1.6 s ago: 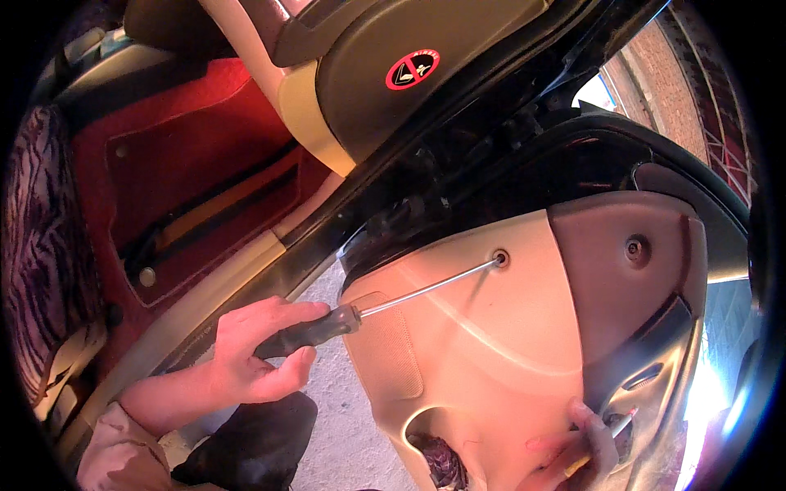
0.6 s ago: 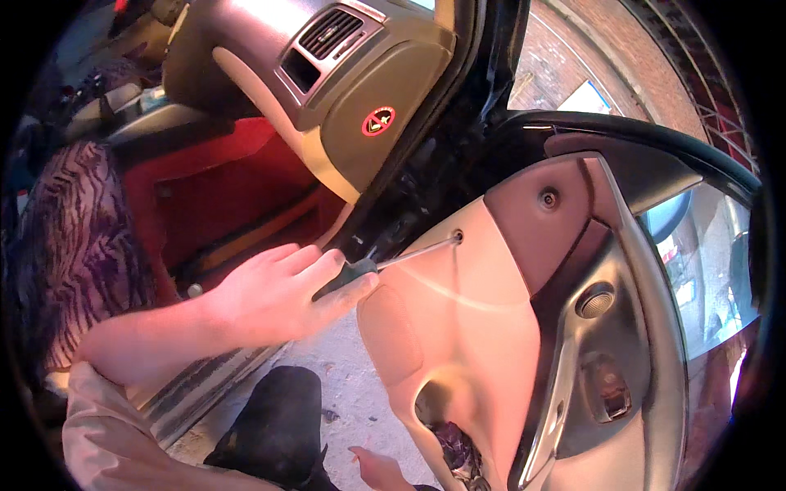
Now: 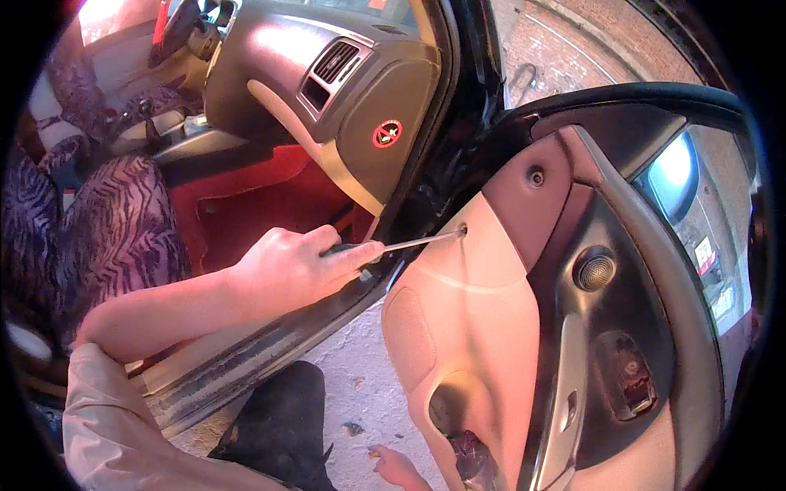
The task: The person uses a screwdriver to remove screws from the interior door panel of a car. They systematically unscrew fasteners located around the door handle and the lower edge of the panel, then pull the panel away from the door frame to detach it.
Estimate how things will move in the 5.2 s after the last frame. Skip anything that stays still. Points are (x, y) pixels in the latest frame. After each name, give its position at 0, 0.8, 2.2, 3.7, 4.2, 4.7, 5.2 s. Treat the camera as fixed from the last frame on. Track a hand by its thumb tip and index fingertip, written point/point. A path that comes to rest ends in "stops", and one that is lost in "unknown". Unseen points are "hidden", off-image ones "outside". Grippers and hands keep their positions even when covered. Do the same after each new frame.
cigarette: (371, 454) (374, 433) (386, 431) (381, 433) stops
left hand: (339, 276)/(376, 246) (352, 257)/(359, 240) (340, 280)/(365, 252) (351, 268)/(361, 232) (351, 267)/(354, 230) (349, 264)/(352, 235) (343, 260)/(350, 228)
right hand: (379, 462)/(371, 449) (380, 440)/(374, 426) (389, 439)/(384, 426) (384, 438)/(378, 426) stops

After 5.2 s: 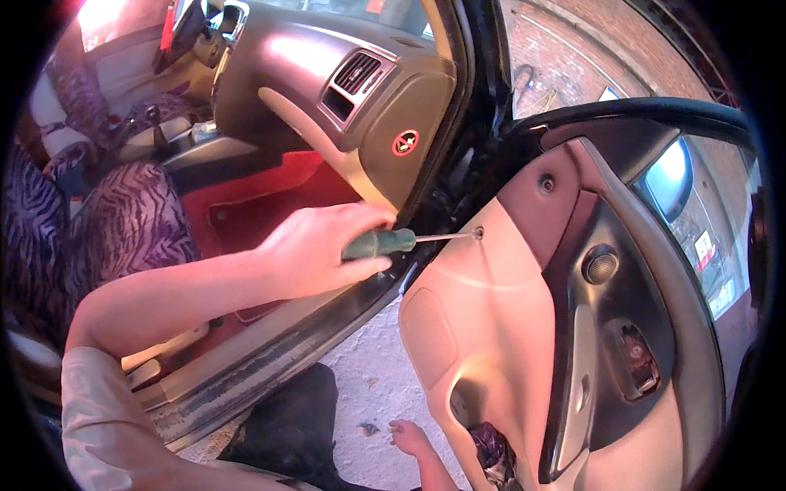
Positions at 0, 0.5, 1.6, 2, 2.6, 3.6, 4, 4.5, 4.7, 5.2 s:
green-handled screwdriver: (408, 239) (408, 237) (406, 245) (406, 237) (406, 243) (403, 241) (402, 249) (402, 245) (398, 235) (392, 244)
left hand: (375, 263)/(379, 233) (374, 261)/(376, 229) (371, 269)/(379, 230) (376, 256)/(381, 223) (373, 265)/(375, 234) (375, 263)/(374, 226) (367, 274)/(373, 240) (363, 269)/(370, 232) (368, 230)/(356, 248) (369, 248)/(359, 234)

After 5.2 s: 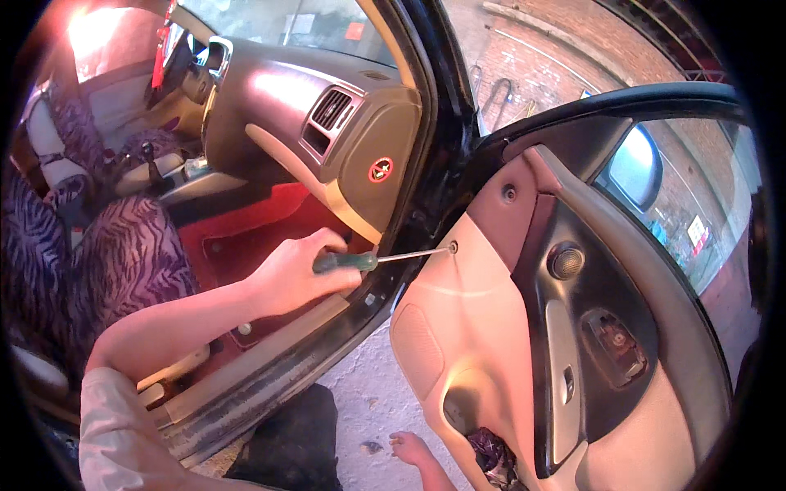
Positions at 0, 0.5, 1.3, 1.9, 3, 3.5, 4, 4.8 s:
green-handled screwdriver: (370, 261) (369, 261) (395, 254) (420, 249) hidden (388, 310) (393, 316) (401, 326)
left hand: (348, 267)/(340, 255) (372, 270)/(359, 261) (396, 258)/(384, 254) (421, 252)/(413, 249) (450, 243)/(434, 242) (451, 247)/(439, 253) (450, 244)/(444, 242) (454, 245)/(447, 246)

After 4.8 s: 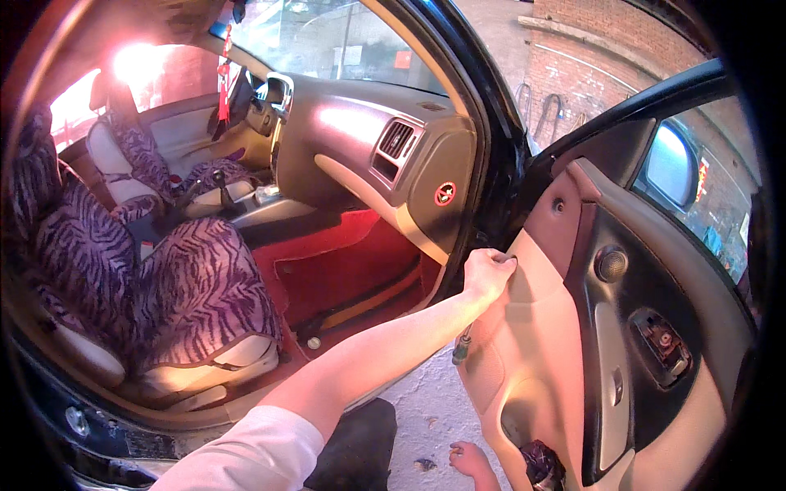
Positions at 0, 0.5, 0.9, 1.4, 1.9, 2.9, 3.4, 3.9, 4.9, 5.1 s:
green-handled screwdriver: (464, 340) (455, 335) (461, 340) (451, 333) (450, 369) (445, 437) (445, 437) (437, 481) (425, 425) (424, 396)
small metal screw: (512, 258) (512, 259) (513, 259) (510, 261) (503, 256) (342, 321) (342, 321) (342, 321) hidden hidden
cigarette: (454, 450) (454, 450) (454, 450) (452, 450) (451, 451) (466, 472) outside outside (459, 470) (459, 465)
left hand: (513, 261)/(507, 263) (513, 260)/(507, 267) (515, 260)/(511, 265) (511, 260)/(508, 268) (502, 257)/(500, 265) (330, 312)/(331, 306) (429, 443)/(431, 441) (411, 485)/(411, 487) (429, 442)/(420, 448) (429, 405)/(434, 417)
right hand: (449, 457)/(452, 448) (450, 457)/(452, 447) (449, 457)/(451, 447) (449, 455)/(450, 447) (449, 455)/(451, 448) (461, 475)/(464, 466) outside/(470, 488) outside (462, 470)/(457, 468) (460, 465)/(457, 462)

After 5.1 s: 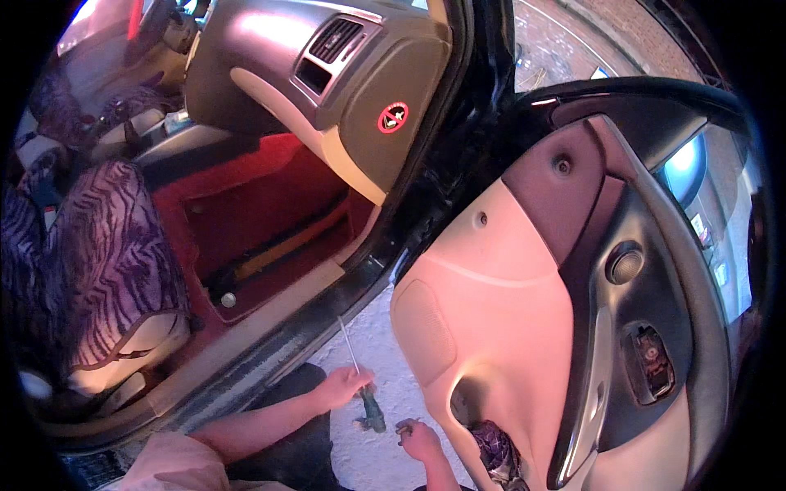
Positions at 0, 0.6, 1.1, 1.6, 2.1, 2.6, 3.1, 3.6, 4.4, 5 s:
green-handled screwdriver: (365, 390) (321, 388) (454, 233) (462, 232) (477, 174) (494, 163) (499, 160) (506, 155) stops
cigarette: (403, 431) (395, 429) (395, 425) (394, 425) (388, 426) hidden hidden hidden hidden hidden
left hand: (366, 371)/(372, 383) (328, 377)/(334, 343) (408, 265)/(436, 211) (421, 262)/(452, 213) (406, 223)/(469, 184) (464, 181)/(477, 154) (454, 174)/(437, 175) (454, 174)/(450, 127) (439, 123)/(417, 142) (438, 147)/(414, 123)
right hand: (403, 432)/(400, 427) (394, 430)/(390, 424) (393, 426)/(392, 420) (393, 424)/(394, 424) (387, 427)/(384, 421) (383, 419)/(384, 421) (377, 409)/(377, 409) (380, 404)/(379, 407) (382, 402)/(381, 409) (378, 402)/(380, 401)

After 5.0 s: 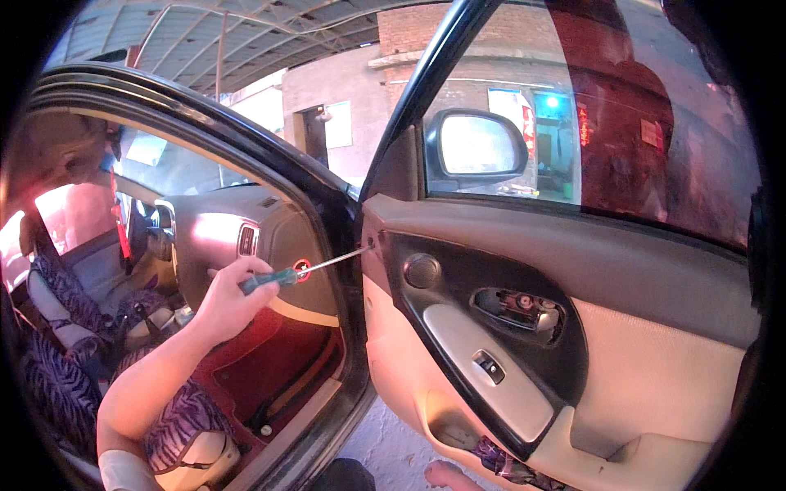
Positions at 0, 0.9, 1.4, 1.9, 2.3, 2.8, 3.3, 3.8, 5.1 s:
green-handled screwdriver: (290, 276) (285, 277) (283, 278) (280, 282) (284, 283) (281, 280) (288, 282) (290, 295) (292, 292)
small metal screw: (371, 244) (367, 248) (364, 250) (362, 250) (366, 250) (364, 250) (361, 251) (349, 251) (347, 250)
left hand: (272, 290)/(264, 284) (263, 287)/(261, 278) (262, 295)/(257, 283) (254, 295)/(251, 292) (262, 303)/(254, 286) (261, 299)/(257, 276) (254, 308)/(250, 295) (278, 323)/(272, 291) (278, 321)/(269, 294)
right hand: (433, 478)/(436, 477) (431, 475)/(432, 479) (431, 476)/(432, 480) (429, 476)/(429, 480) (429, 477)/(429, 480) (429, 475)/(429, 478) (430, 480)/(427, 477) (432, 479)/(431, 477) outside

